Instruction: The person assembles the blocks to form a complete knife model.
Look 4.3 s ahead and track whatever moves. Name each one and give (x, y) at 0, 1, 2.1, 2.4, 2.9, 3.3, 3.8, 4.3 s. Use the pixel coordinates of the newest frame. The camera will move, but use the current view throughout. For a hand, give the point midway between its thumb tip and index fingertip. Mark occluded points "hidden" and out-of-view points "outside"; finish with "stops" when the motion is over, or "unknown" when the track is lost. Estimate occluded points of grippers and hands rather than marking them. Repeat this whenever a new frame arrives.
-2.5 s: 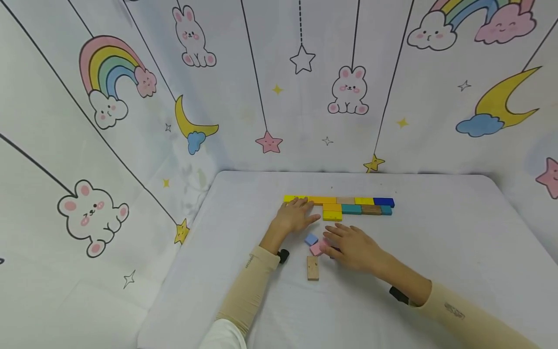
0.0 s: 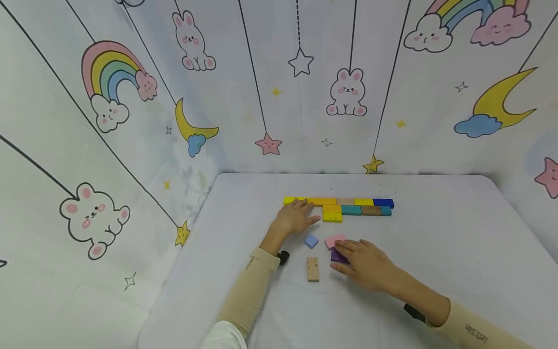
pink rectangular block: (336, 240) (347, 234) (353, 226) (353, 223) (353, 219) stops
right hand: (337, 259) (344, 253) (348, 242) unknown

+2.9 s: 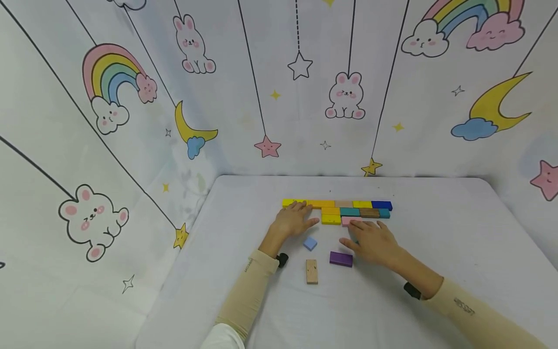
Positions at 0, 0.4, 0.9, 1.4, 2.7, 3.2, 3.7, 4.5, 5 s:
teal rectangular block: hidden hidden hidden hidden (363, 247) (366, 243) (370, 240) (374, 234) (373, 230)

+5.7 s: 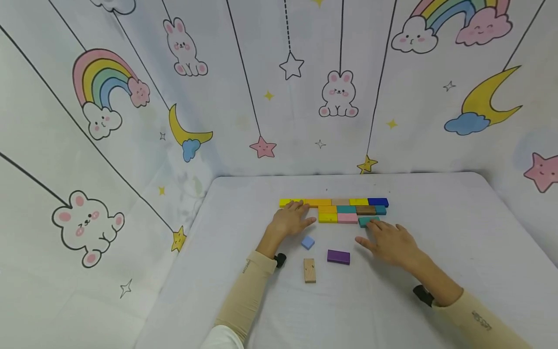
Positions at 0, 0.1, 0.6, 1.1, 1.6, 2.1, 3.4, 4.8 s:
purple rectangular block: (338, 256) (338, 256) (338, 256) (338, 256) (338, 256) (338, 256) (338, 256) (332, 240)
right hand: (365, 235) (364, 234) (363, 231) (363, 231) (362, 230) (358, 230) (334, 281) (330, 266)

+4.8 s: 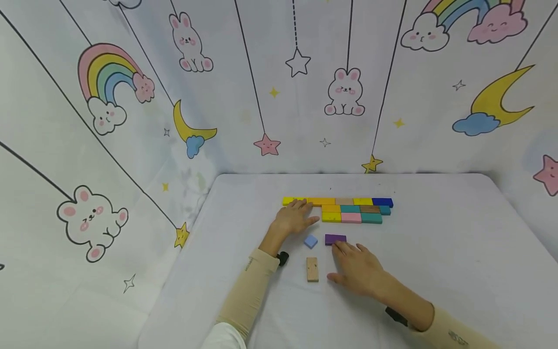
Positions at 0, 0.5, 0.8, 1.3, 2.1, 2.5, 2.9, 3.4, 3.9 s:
purple rectangular block: (336, 239) (333, 233) (332, 231) (332, 226) stops
right hand: (333, 265) (331, 258) (330, 254) (330, 250) (332, 246) (328, 248) (316, 267) (316, 279) (318, 281)

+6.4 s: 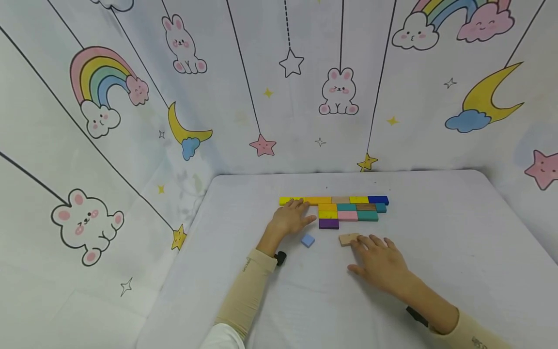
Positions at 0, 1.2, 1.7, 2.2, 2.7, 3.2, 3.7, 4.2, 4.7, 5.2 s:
plain wooden block: (350, 238) (350, 228) (349, 225) stops
right hand: (353, 258) (352, 246) (350, 243) (348, 241) (347, 240) (329, 246) (317, 253) (313, 256) (314, 257) (321, 259)

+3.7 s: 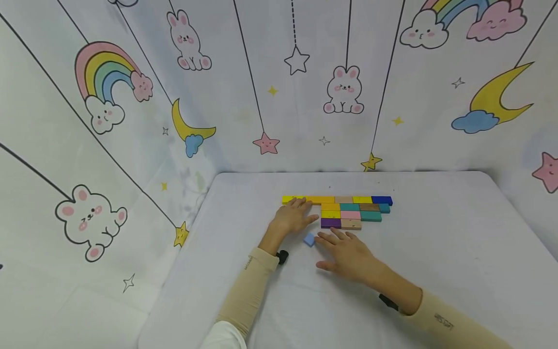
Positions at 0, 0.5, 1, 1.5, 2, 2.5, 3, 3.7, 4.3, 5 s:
small light blue block: (310, 239) (310, 239) (312, 239) (320, 239) (325, 239) (332, 240) (342, 239) (354, 238) (365, 237) (370, 232)
right hand: (319, 252) (315, 256) (316, 256) (324, 258) (330, 260) (336, 259) (345, 259) (355, 258) (364, 257) (369, 252)

